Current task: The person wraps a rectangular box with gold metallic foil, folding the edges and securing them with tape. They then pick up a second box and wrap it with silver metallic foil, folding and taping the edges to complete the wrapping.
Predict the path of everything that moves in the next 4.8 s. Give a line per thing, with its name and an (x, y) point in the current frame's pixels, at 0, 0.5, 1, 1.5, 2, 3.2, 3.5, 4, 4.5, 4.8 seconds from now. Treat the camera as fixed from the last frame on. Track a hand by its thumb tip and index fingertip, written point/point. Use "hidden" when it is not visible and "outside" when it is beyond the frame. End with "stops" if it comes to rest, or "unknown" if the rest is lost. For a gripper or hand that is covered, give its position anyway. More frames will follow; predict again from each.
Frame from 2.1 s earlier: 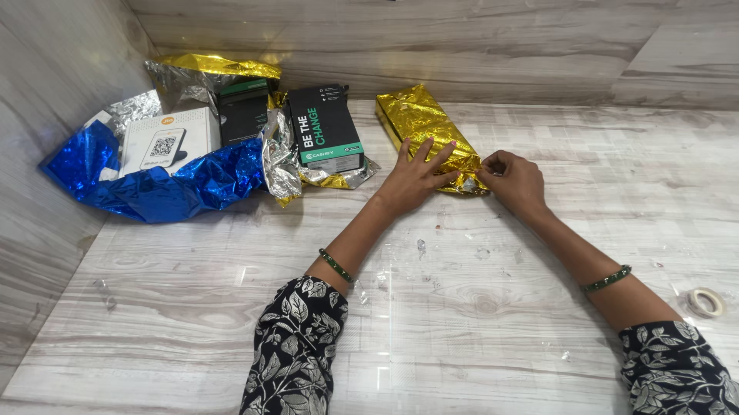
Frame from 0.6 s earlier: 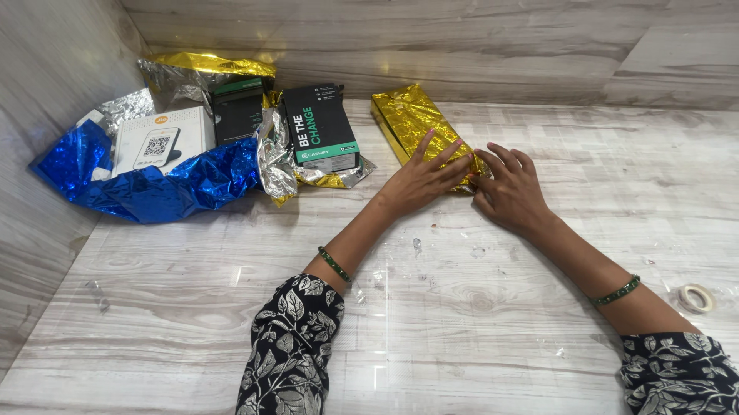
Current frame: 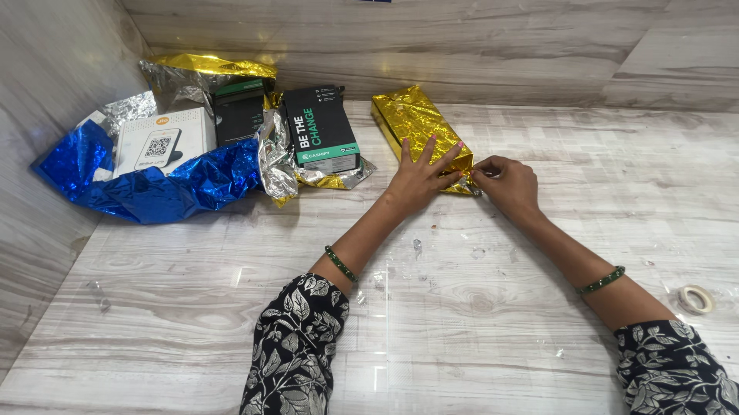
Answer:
left hand: (439, 187)/(461, 175) (444, 183)/(459, 167) (440, 182)/(460, 167) (437, 181)/(454, 171) (438, 183)/(456, 172) (438, 178)/(452, 175) (440, 177)/(452, 174) (445, 177)/(452, 168) (448, 178)/(442, 149) (445, 166)/(439, 145)
right hand: (472, 174)/(478, 169) (465, 172)/(467, 168) (458, 190)/(452, 183) (478, 173)/(464, 169) (450, 206)/(434, 195) (464, 201)/(452, 183) (464, 204)/(446, 195) (458, 177)/(450, 173) (449, 160)/(442, 156) (466, 141)/(459, 126)

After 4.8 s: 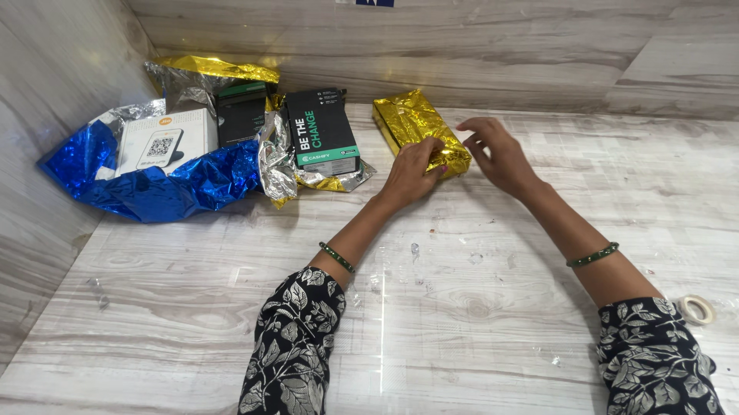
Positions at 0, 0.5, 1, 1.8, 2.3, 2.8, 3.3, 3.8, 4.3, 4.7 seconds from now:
small piece of clear tape: hidden hidden hidden hidden hidden (433, 220) (430, 209) (445, 190) (440, 152) (431, 156)
left hand: (447, 169)/(441, 148) (432, 173)/(431, 152) (429, 172)/(427, 151) (429, 183)/(426, 172) (420, 186)/(421, 167) (423, 185)/(423, 169) stops
right hand: (467, 144)/(461, 129) (465, 155)/(458, 146) (431, 174)/(445, 142) (435, 170)/(445, 158) (437, 158)/(446, 152) (435, 226)/(442, 222) (430, 220)/(430, 212) (451, 185)/(448, 183) (443, 159)/(442, 149) (433, 160)/(432, 141)

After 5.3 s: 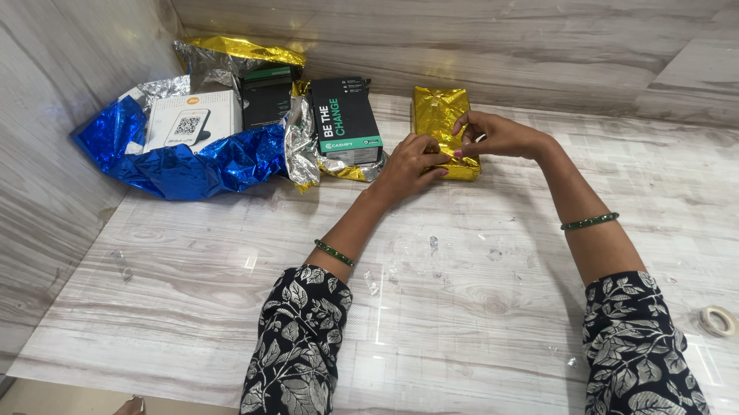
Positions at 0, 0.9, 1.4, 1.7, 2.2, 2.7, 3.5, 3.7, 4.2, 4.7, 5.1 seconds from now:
right hand: (455, 155)/(457, 136) (459, 159)/(454, 139) (455, 160)/(453, 138) (454, 160)/(453, 137) (455, 148)/(455, 127) (465, 140)/(466, 133) (451, 149)/(465, 136) (452, 140)/(466, 135) (456, 149)/(467, 138) (469, 134)/(471, 134) (467, 172)/(454, 165)

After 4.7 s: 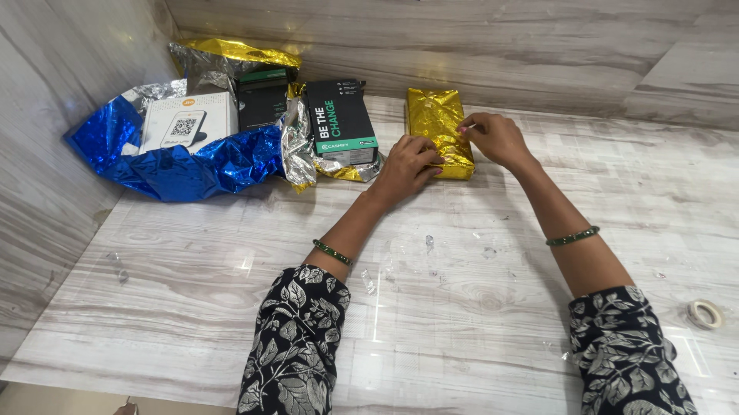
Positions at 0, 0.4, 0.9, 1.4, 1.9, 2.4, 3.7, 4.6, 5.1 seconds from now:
box wrapped in gold foil: (439, 133) (438, 133) (438, 133) (437, 134) (437, 134) (438, 136) (455, 152) (448, 150) (449, 147)
left hand: (441, 171)/(440, 162) (443, 175)/(436, 153) (441, 173)/(435, 142) (441, 175)/(435, 140) (441, 175)/(434, 153) (434, 159)/(398, 124) (413, 181)/(428, 143) (429, 169)/(436, 159) (428, 180)/(419, 119)
right hand: (462, 134)/(464, 134) (461, 171)/(448, 164) (469, 176)/(463, 141) (457, 181)/(457, 144) (447, 185)/(467, 133) (445, 187)/(467, 139) (524, 167)/(527, 136) (470, 175)/(473, 146) (463, 184)/(500, 119)

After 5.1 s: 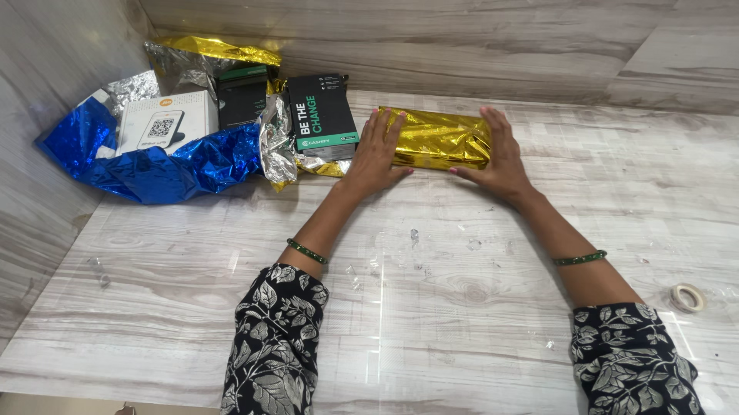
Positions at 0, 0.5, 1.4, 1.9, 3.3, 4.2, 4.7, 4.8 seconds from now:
box wrapped in gold foil: (434, 138) (444, 136) (441, 104) (436, 116) (441, 105) stops
black and green 'Be the Change' box: (322, 116) (322, 116) (322, 116) (322, 116) (322, 116) (347, 142) (388, 166) (382, 166)
silver foil sheet with gold backing: (279, 153) (279, 153) (279, 153) (279, 153) (279, 153) (304, 170) (350, 220) (346, 221)
left hand: (415, 173)/(403, 111) (412, 160)/(379, 91) (402, 97)/(355, 78) (407, 136)/(372, 96) (402, 153)/(384, 122) (403, 184)/(385, 147) (388, 181)/(372, 126) (373, 188)/(355, 132)
right hand: (449, 175)/(483, 108) (463, 161)/(497, 101) (488, 124)/(523, 86) (493, 127)/(495, 119) (455, 160)/(471, 124) (461, 153)/(465, 124) (403, 203)/(417, 148) (388, 229)/(399, 162)

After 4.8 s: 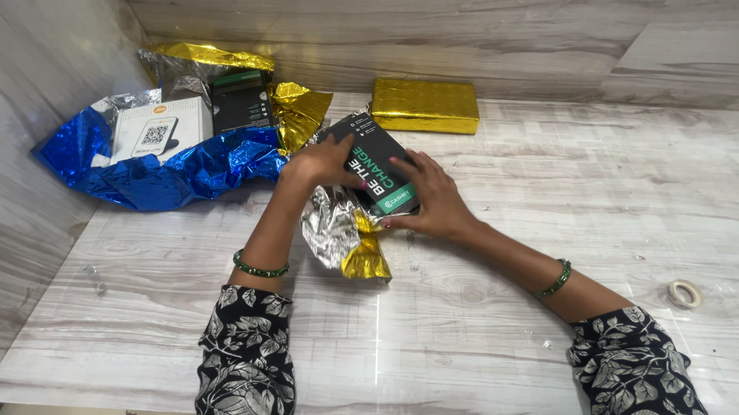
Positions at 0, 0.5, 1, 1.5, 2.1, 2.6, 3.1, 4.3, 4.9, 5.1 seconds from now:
black and green 'Be the Change' box: (375, 165) (391, 173) (428, 160) (516, 162) (559, 182) (559, 182) (559, 182) (559, 182) (559, 182) hidden
silver foil sheet with gold backing: (343, 221) (369, 231) (374, 212) (374, 185) (427, 222) (454, 186) (442, 139) (445, 100) (465, 101) (490, 94)
left hand: (368, 188)/(350, 132) (374, 201)/(379, 123) (344, 205)/(363, 124) (344, 159)/(328, 115) (358, 128)/(352, 121) (361, 181)/(387, 145) (332, 126)/(327, 134) (438, 189)/(441, 93) (397, 131)/(411, 138) (362, 118)/(380, 119)
right hand: (384, 228)/(394, 161) (402, 213)/(416, 161) (462, 187)/(448, 140) (548, 202)/(537, 140) (444, 182)/(450, 125) (511, 101)/(512, 101) (559, 82)/(564, 78) (456, 139)/(460, 129) (441, 174)/(443, 164) (463, 206)/(459, 106)

